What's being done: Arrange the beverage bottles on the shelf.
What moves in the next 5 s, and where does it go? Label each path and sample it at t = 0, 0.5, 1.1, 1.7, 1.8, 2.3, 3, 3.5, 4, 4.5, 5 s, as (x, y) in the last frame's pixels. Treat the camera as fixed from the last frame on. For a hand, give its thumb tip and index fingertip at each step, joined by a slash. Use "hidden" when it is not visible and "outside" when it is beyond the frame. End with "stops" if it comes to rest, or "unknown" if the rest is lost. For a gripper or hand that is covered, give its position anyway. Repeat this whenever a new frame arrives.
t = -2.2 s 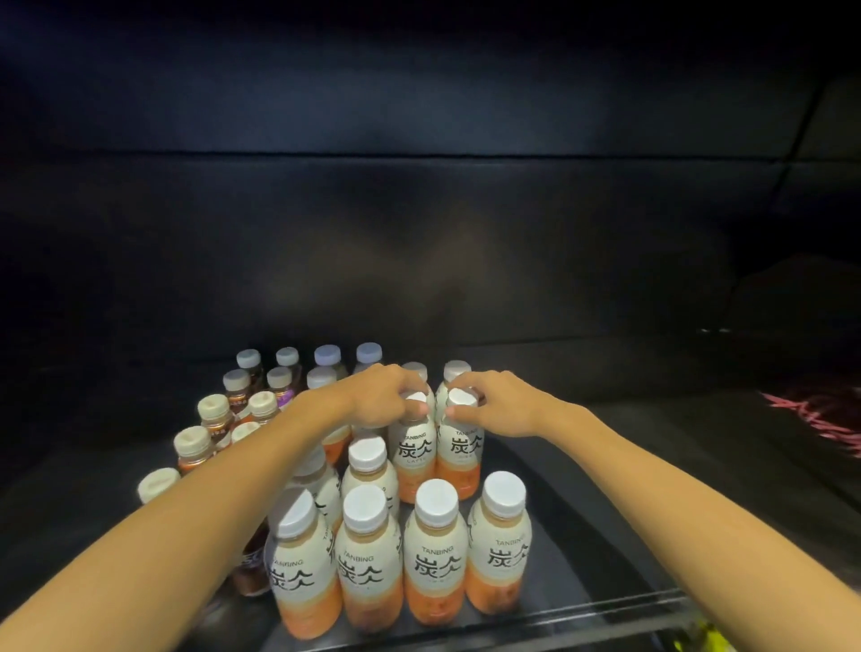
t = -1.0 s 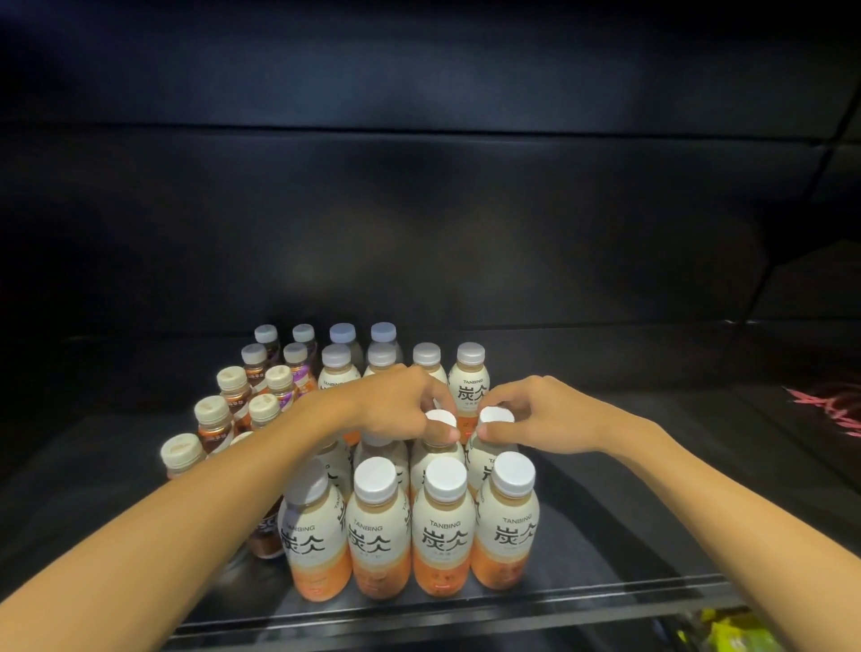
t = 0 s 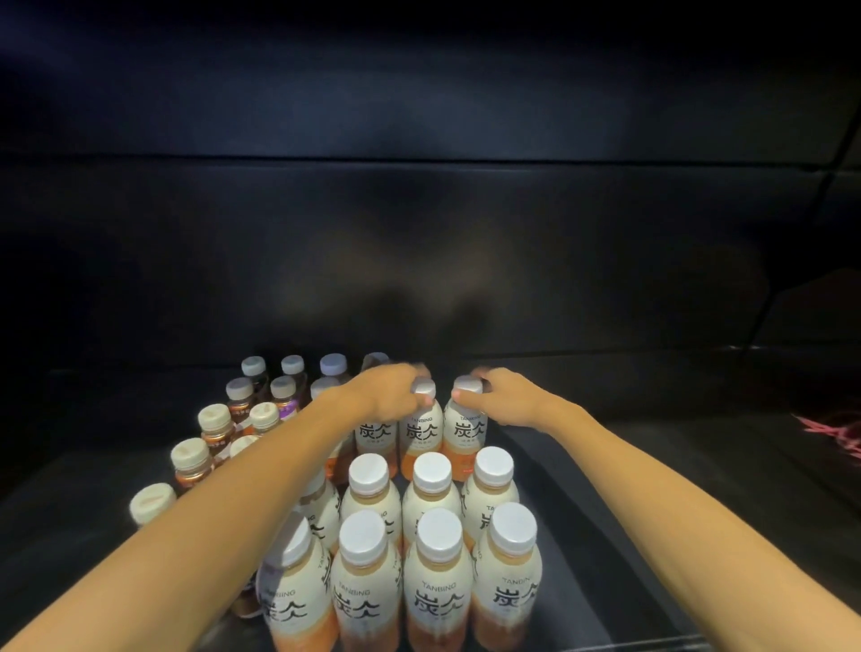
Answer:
white and orange Tanbing bottle: (422, 429) (430, 449) (426, 450) stops
white and orange Tanbing bottle: (465, 428) (479, 447) (478, 448) (468, 449) stops
white and orange Tanbing bottle: (327, 401) (327, 401) (327, 401) (327, 401) (308, 431) (309, 431) (312, 454) (316, 446) stops
white and orange Tanbing bottle: (377, 432) (377, 432) (377, 432) (377, 432) (356, 428) (356, 432) (363, 450) (370, 443) stops
white and orange Tanbing bottle: (334, 371) (334, 371) (334, 371) (334, 371) (334, 371) (334, 371) (334, 371) (334, 371) (332, 398) (332, 411) (332, 412)
white and orange Tanbing bottle: (377, 362) (377, 362) (377, 362) (377, 362) (377, 362) (377, 362) (377, 362) (377, 362) (372, 397) (375, 408) (375, 408)
left hand: (427, 400)/(428, 390) (437, 417)/(420, 430) (445, 426)/(441, 426) (338, 397)/(345, 365) (335, 401)/(344, 369) (334, 394)/(343, 387) (335, 431)/(338, 430) (341, 379)/(339, 371) (342, 373)/(345, 353) (341, 382)/(344, 373) (340, 400)/(341, 389)
right hand: (453, 395)/(459, 391) (465, 419)/(467, 420) (464, 425)/(471, 423) (361, 398)/(369, 360) (358, 402)/(364, 366) (352, 407)/(366, 404) (350, 433)/(356, 438) (353, 383)/(370, 380) (365, 376)/(370, 356) (364, 386)/(365, 375) (364, 405)/(366, 402)

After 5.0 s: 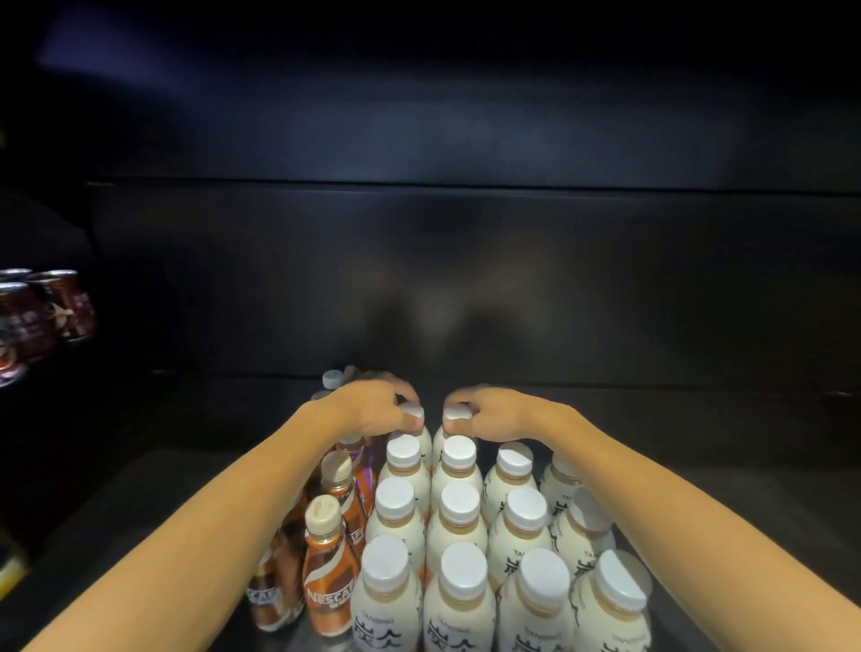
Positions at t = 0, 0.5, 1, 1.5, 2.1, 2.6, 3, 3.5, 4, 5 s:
brown Nescafe bottle: (273, 587) (273, 587) (273, 587) (273, 587) (241, 590) (243, 625) (248, 627) (256, 624) stops
brown Nescafe bottle: (330, 574) (330, 574) (330, 574) (330, 574) (329, 580) (324, 620) (320, 627) stops
brown Nescafe bottle: (288, 485) (288, 485) (288, 485) (288, 485) (288, 485) (288, 485) (288, 485) (288, 485) (283, 504) (271, 518)
brown Nescafe bottle: (342, 491) (342, 491) (342, 491) (342, 491) (342, 491) (342, 491) (342, 491) (342, 491) (334, 508) (326, 521)
left hand: (420, 421)/(420, 409) (421, 411)/(416, 395) (333, 412)/(326, 411) (270, 521)/(280, 487) (266, 541)/(267, 527) (260, 573)/(277, 540) (260, 580)/(277, 544) (286, 457)/(299, 430) (293, 464)/(307, 464) (289, 491)/(294, 487)
right hand: (445, 427)/(445, 424) (441, 407)/(443, 394) (369, 422)/(378, 389) (272, 509)/(313, 479) (289, 530)/(323, 521) (268, 573)/(333, 550) (262, 583)/(307, 557) (303, 472)/(322, 437) (314, 476)/(324, 474) (301, 508)/(310, 503)

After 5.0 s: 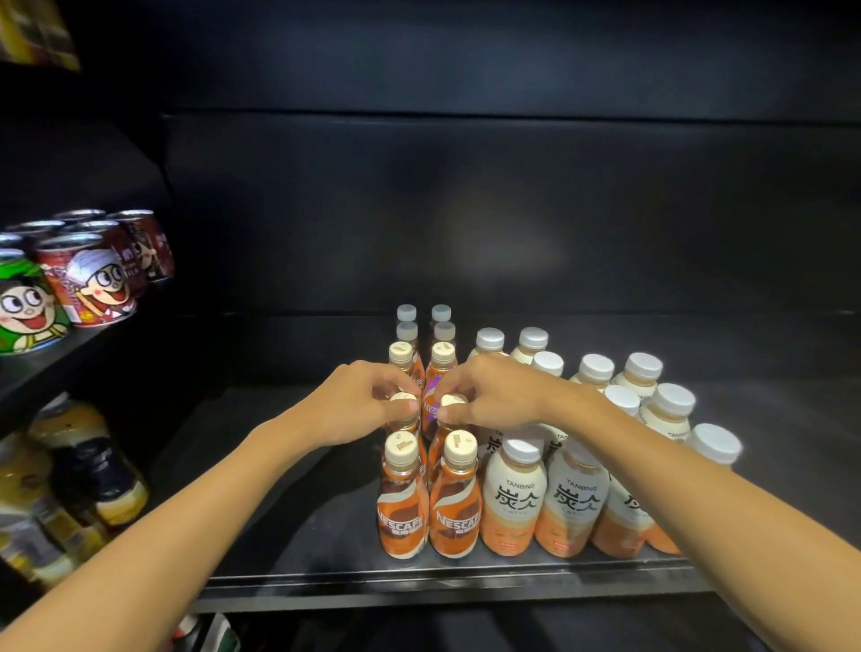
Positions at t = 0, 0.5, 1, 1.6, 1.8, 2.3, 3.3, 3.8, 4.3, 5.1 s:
brown Nescafe bottle: (401, 363) (401, 376) (402, 377) (405, 386) stops
brown Nescafe bottle: (406, 336) (406, 336) (406, 336) (406, 336) (406, 336) (406, 348) (405, 356) stops
Nescafe bottle with purple label: (444, 336) (444, 336) (444, 336) (444, 336) (444, 336) (443, 351) stops
left hand: (418, 399)/(421, 395) (405, 350)/(405, 340) (412, 355)/(414, 349) (416, 373)/(422, 366) (417, 372)/(422, 365) (411, 324)/(412, 306) (407, 343)/(416, 339) (401, 324)/(408, 314) (408, 321)/(412, 303) (409, 333)/(410, 324)
right hand: (435, 410)/(434, 409) (429, 360)/(436, 352) (425, 357)/(432, 353) (433, 372)/(437, 375) (433, 373)/(436, 377) (440, 329)/(445, 310) (437, 348)/(437, 352) (433, 328)/(438, 331) (431, 314)/(435, 300) (433, 325)/(434, 327)

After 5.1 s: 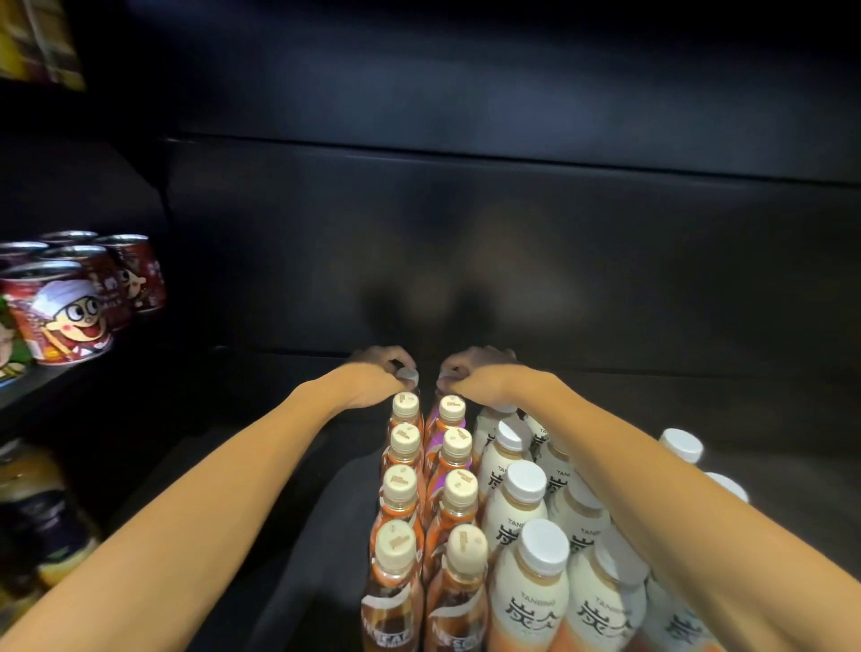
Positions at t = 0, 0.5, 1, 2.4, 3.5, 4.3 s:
left hand: (413, 384)/(415, 373) (408, 347)/(403, 335) (460, 372)/(440, 350) outside/(564, 622) (549, 562)/(527, 543) (724, 584)/(680, 545)
right hand: (440, 377)/(441, 379) (456, 351)/(470, 333) (526, 384)/(552, 353) outside/(782, 619) (611, 556)/(607, 524) (781, 592)/(748, 528)

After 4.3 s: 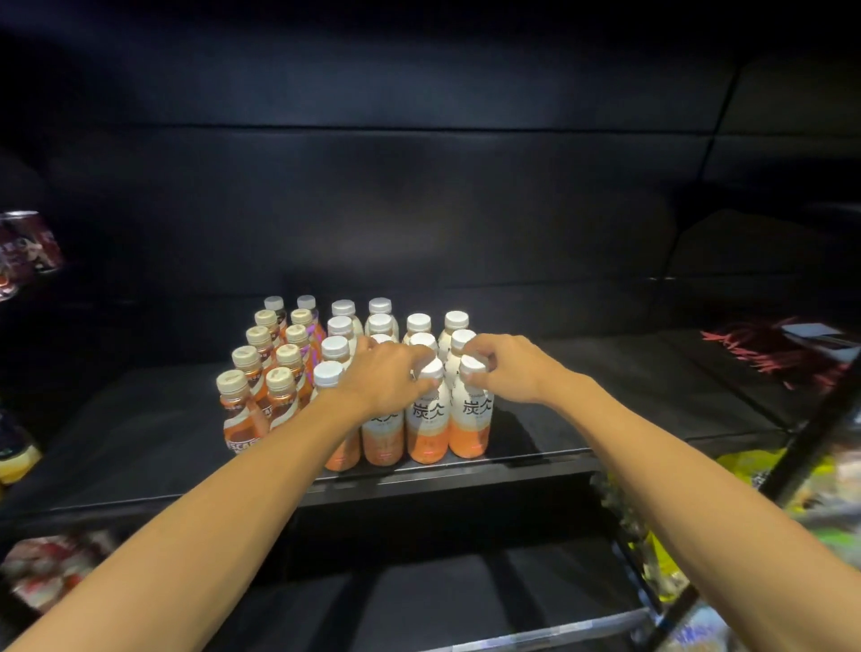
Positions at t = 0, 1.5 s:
left hand: (434, 377)/(422, 366) (234, 378)/(240, 364)
right hand: (468, 377)/(465, 351) (270, 379)/(289, 354)

